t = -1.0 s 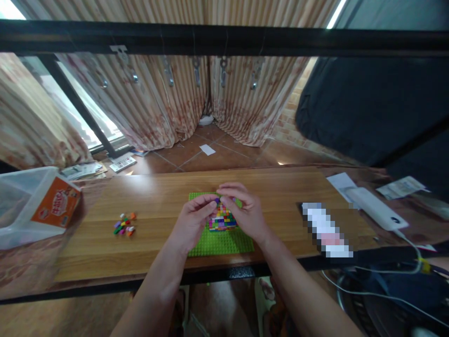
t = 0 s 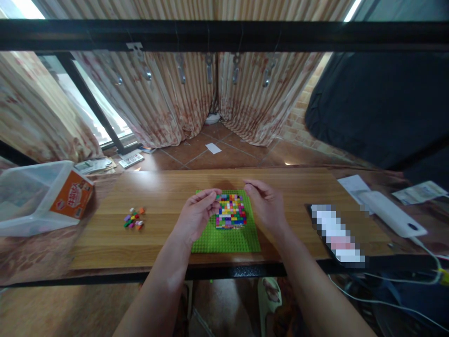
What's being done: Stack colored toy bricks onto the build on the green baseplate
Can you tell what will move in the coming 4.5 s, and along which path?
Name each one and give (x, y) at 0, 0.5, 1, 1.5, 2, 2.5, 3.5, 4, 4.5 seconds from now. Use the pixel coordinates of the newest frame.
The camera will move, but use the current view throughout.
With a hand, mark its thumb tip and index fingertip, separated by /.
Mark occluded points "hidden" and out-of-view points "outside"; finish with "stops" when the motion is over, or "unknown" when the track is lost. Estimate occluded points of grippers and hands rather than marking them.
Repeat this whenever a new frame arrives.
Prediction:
small purple brick: (237, 195) (245, 190) (239, 196) (239, 195) (238, 196) (238, 196) hidden hidden hidden
left hand: (219, 194)/(220, 193) (215, 197)/(212, 192) (218, 198)/(215, 195) (218, 199)/(215, 195) (219, 199)/(217, 196) (221, 201)/(221, 198) (225, 203)/(226, 193) (221, 200)/(222, 192) (216, 203)/(218, 197)
right hand: (246, 187)/(240, 183) (245, 193)/(241, 191) (241, 196)/(232, 193) (242, 194)/(236, 187) (240, 194)/(235, 193) (240, 194)/(234, 197) (227, 204)/(221, 200) (243, 194)/(237, 194) (243, 194)/(238, 194)

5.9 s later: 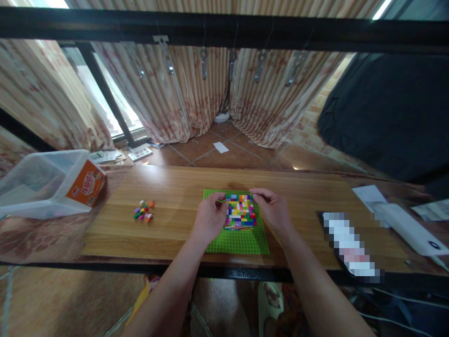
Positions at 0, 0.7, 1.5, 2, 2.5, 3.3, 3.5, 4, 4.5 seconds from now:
bunch of small colored bricks: (145, 211) (145, 211) (145, 211) hidden hidden hidden hidden (111, 195) (101, 205)
left hand: (226, 205)/(231, 199) (225, 205)/(230, 200) (178, 195)/(174, 189) (155, 202)/(149, 204) (155, 201)/(153, 203) (155, 197)/(151, 203) (150, 196)/(148, 203) (114, 185)/(112, 190) (109, 190)/(103, 196)
right hand: (253, 195)/(249, 193) (251, 195)/(250, 192) (257, 189)/(254, 190) (264, 190)/(261, 187) (259, 191)/(257, 189) (264, 188)/(259, 187) (266, 186)/(261, 186) (274, 181)/(272, 178) (156, 213)/(148, 208)

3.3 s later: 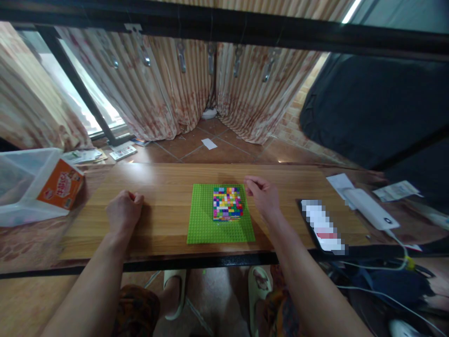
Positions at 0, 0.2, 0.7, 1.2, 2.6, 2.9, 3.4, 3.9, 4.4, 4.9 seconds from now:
bunch of small colored bricks: hidden hidden (89, 195) (75, 205) (85, 213) (98, 202) hidden hidden hidden hidden
small green brick: hidden hidden (145, 210) (145, 210) hidden hidden (231, 186) (214, 190) stops
left hand: (140, 195)/(136, 202) (135, 195)/(132, 202) (92, 185)/(90, 189) (86, 189)/(80, 195) (88, 203)/(76, 207) (104, 188)/(101, 196) (196, 185)/(194, 192) (213, 188)/(213, 190) (216, 190)/(216, 191) (215, 191)/(217, 191)
right hand: (247, 180)/(243, 179) (248, 179)/(245, 179) (255, 173)/(253, 170) (142, 211)/(132, 207) (133, 219)/(130, 220) (135, 222)/(135, 227) (229, 188)/(228, 188) (217, 192)/(215, 190) (217, 193)/(214, 191) (215, 192)/(217, 188)

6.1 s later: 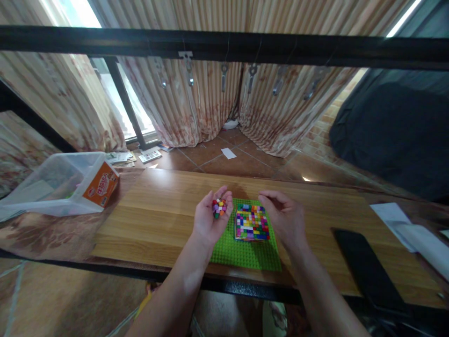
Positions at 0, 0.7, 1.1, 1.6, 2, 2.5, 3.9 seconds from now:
bunch of small colored bricks: (219, 208) (230, 211) (230, 212) (219, 209) (223, 219) hidden hidden
small yellow brick: hidden (236, 208) (234, 213) (253, 200) (245, 207) (242, 209) hidden
small white brick: (218, 200) (230, 199) (232, 202) (218, 202) hidden hidden hidden
left hand: (215, 193)/(224, 189) (217, 189)/(238, 188) (218, 191)/(240, 190) (210, 191)/(224, 189) (230, 206)/(231, 205) (236, 210)/(236, 208) (236, 211)/(236, 209)
right hand: (259, 197)/(257, 196) (240, 211)/(231, 207) (238, 211)/(231, 214) (253, 203)/(251, 204) (249, 208)/(242, 210) (243, 209)/(239, 211) (244, 206)/(242, 207)

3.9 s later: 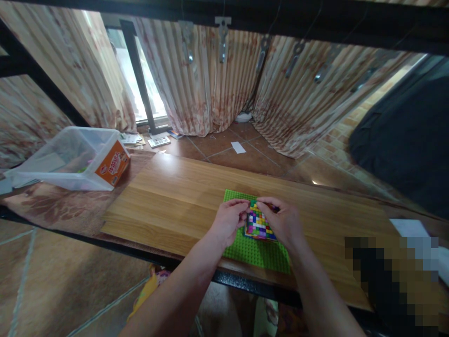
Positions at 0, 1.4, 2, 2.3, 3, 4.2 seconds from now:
bunch of small colored bricks: hidden (242, 206) (244, 209) (227, 207) (234, 214) (234, 214)
small orange brick: hidden (248, 200) (250, 207) (268, 201) (257, 206) hidden
left hand: (249, 206)/(250, 205) (228, 181)/(252, 184) (231, 182)/(257, 187) (228, 191)/(237, 193) (241, 199)/(244, 199) (241, 200)/(246, 200)
right hand: (258, 202)/(254, 204) (256, 206)/(249, 202) (257, 204)/(255, 205) (267, 203)/(265, 203) (260, 207)/(255, 208) (259, 202)/(256, 203)

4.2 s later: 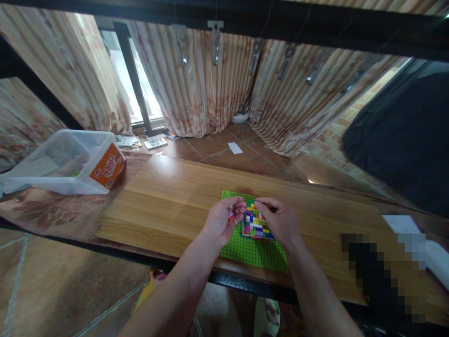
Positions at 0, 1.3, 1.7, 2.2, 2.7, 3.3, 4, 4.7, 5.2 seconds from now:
bunch of small colored bricks: (232, 214) (235, 218) (223, 210) (230, 209) (230, 212) (235, 213) (241, 216) (231, 212) (231, 211)
small white brick: hidden (242, 207) (264, 203) (258, 206) stops
small lilac brick: hidden hidden hidden (234, 199) (236, 201) (243, 198) (253, 204) (263, 207) (264, 208)
left hand: (238, 200)/(243, 201) (236, 192)/(244, 203) (222, 199)/(223, 197) (234, 198)/(236, 195) (239, 194)/(235, 199) (242, 203)/(244, 196) (253, 202)/(252, 203) (237, 202)/(238, 195) (237, 201)/(238, 195)
right hand: (256, 202)/(253, 203) (246, 206)/(238, 205) (265, 203)/(262, 202) (260, 207)/(257, 207) (256, 207)/(258, 202) (257, 207)/(257, 201) (257, 206)/(252, 205) (265, 208)/(263, 208) (261, 207)/(264, 203)

